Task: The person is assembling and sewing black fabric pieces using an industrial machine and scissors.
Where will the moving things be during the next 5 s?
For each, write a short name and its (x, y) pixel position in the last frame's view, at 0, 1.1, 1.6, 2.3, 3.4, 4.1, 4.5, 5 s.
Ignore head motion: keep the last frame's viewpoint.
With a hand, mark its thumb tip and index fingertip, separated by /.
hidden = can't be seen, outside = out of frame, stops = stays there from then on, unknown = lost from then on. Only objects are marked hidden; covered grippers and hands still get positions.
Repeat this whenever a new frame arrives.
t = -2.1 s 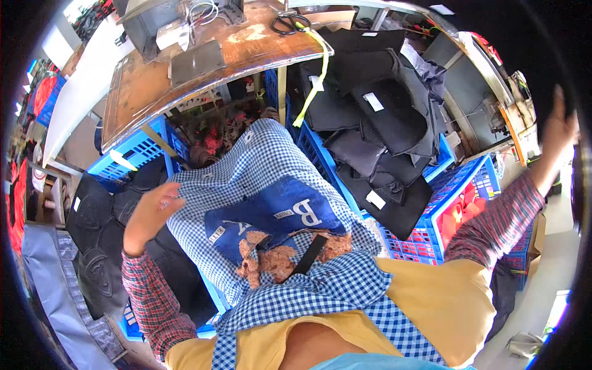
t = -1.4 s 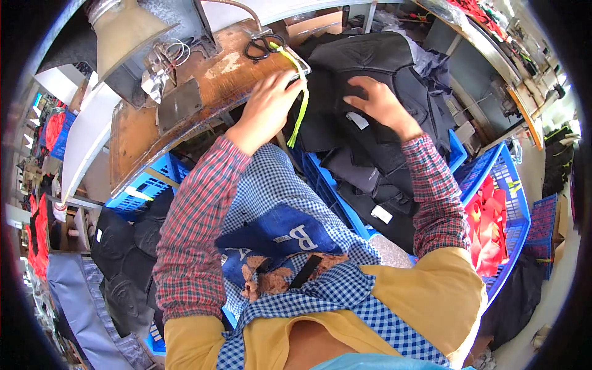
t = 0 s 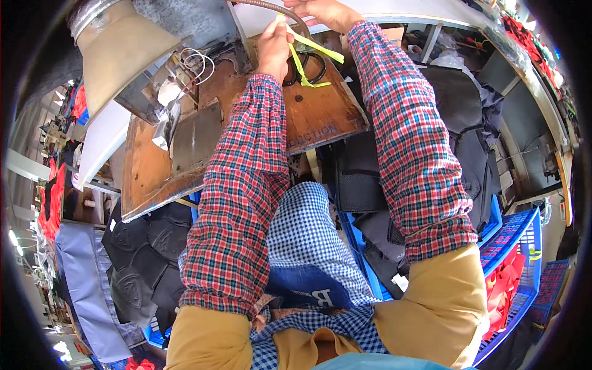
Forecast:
neon yellow ribbon: (302, 43) (310, 50) (312, 43) (297, 54) (269, 66) stops
black embossed fabric panel: (131, 239) (131, 239) (131, 239) (131, 239) (131, 239) (131, 239) (142, 247) (145, 263)
left hand: (283, 23)/(288, 19) (308, 39)/(312, 31) (297, 30)/(308, 33) (298, 34)/(305, 33) (227, 197)/(216, 181) (178, 283)/(171, 286) (161, 277)/(156, 288) (139, 284)/(138, 283)
right hand: (294, 14)/(282, 6) (314, 44)/(314, 42) (307, 28)/(307, 29) (304, 33)/(297, 28) (378, 54)/(369, 35) (234, 218)/(230, 214) (246, 216)/(243, 212) (207, 248)/(200, 243)

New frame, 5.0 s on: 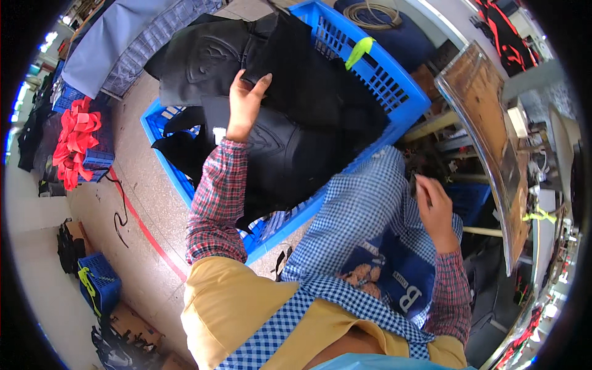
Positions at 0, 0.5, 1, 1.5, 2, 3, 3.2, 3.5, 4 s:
black-handled scissors: (524, 201) (524, 201) (524, 201) (524, 201) (524, 201) (524, 201) (527, 194) (519, 181) (535, 214)
neon yellow ribbon: (539, 216) (539, 216) (539, 216) (539, 216) (539, 216) (539, 216) (539, 216) (539, 216) (538, 255)
black embossed fabric panel: (301, 74) (355, 128) (376, 136) (343, 165) (352, 223) (389, 159) (390, 185) (397, 196) (415, 213)
left hand: (268, 75)/(263, 72) (324, 201)/(330, 182) (325, 103)/(333, 109) (314, 77)/(308, 55) (437, 223)/(447, 203) (504, 161)/(497, 153) (491, 182)/(482, 175) (487, 192)/(478, 187) (503, 199)/(501, 198)
right hand: (420, 190)/(419, 178) (399, 116)/(414, 104) (430, 172)/(431, 147) (386, 319)/(380, 278) (455, 307)/(512, 257) (486, 199)/(479, 193) (529, 195)/(528, 193) (525, 183)/(528, 188) (534, 215)/(537, 205)

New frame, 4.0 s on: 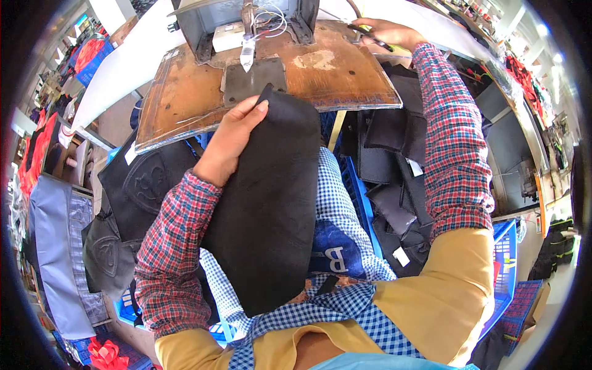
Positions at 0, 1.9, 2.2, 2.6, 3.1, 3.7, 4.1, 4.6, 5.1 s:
black-handled scissors: (369, 35) (342, 55) (339, 56) (338, 55) (344, 51) (353, 52) stops
neon yellow ribbon: (400, 51) hidden hidden (390, 58) (394, 53) (368, 51) stops
black embossed fabric panel: (268, 199) (344, 170) (347, 172) (346, 172) (343, 170) (141, 282) (108, 288) (147, 224) (204, 133)
left hand: (266, 107)/(277, 103) (297, 74)/(306, 74) (298, 74)/(307, 74) (297, 74)/(306, 74) (302, 77)/(309, 77) (60, 238)/(61, 229) (56, 245)/(56, 237) (152, 132)/(156, 126) (230, 57)/(235, 55)
right hand: (357, 41)/(354, 31) (338, 70)/(330, 57) (335, 70)/(328, 59) (333, 69)/(329, 61) (340, 66)/(343, 60) (301, 87)/(302, 84) (183, 86)/(183, 80) (164, 177)/(161, 167) (223, 89)/(223, 81)

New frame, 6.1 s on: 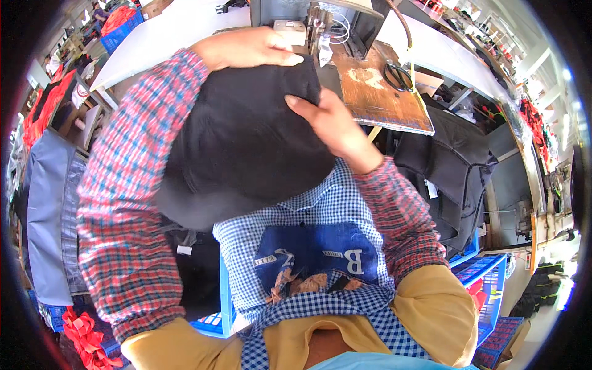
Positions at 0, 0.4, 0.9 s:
black embossed fabric panel: (245, 139) (354, 228) (326, 277)
left hand: (299, 63)/(288, 64) (289, 202)/(274, 176) (297, 290)/(270, 265)
right hand: (290, 100)/(281, 93) (461, 148)/(455, 125) (355, 268)/(353, 244)

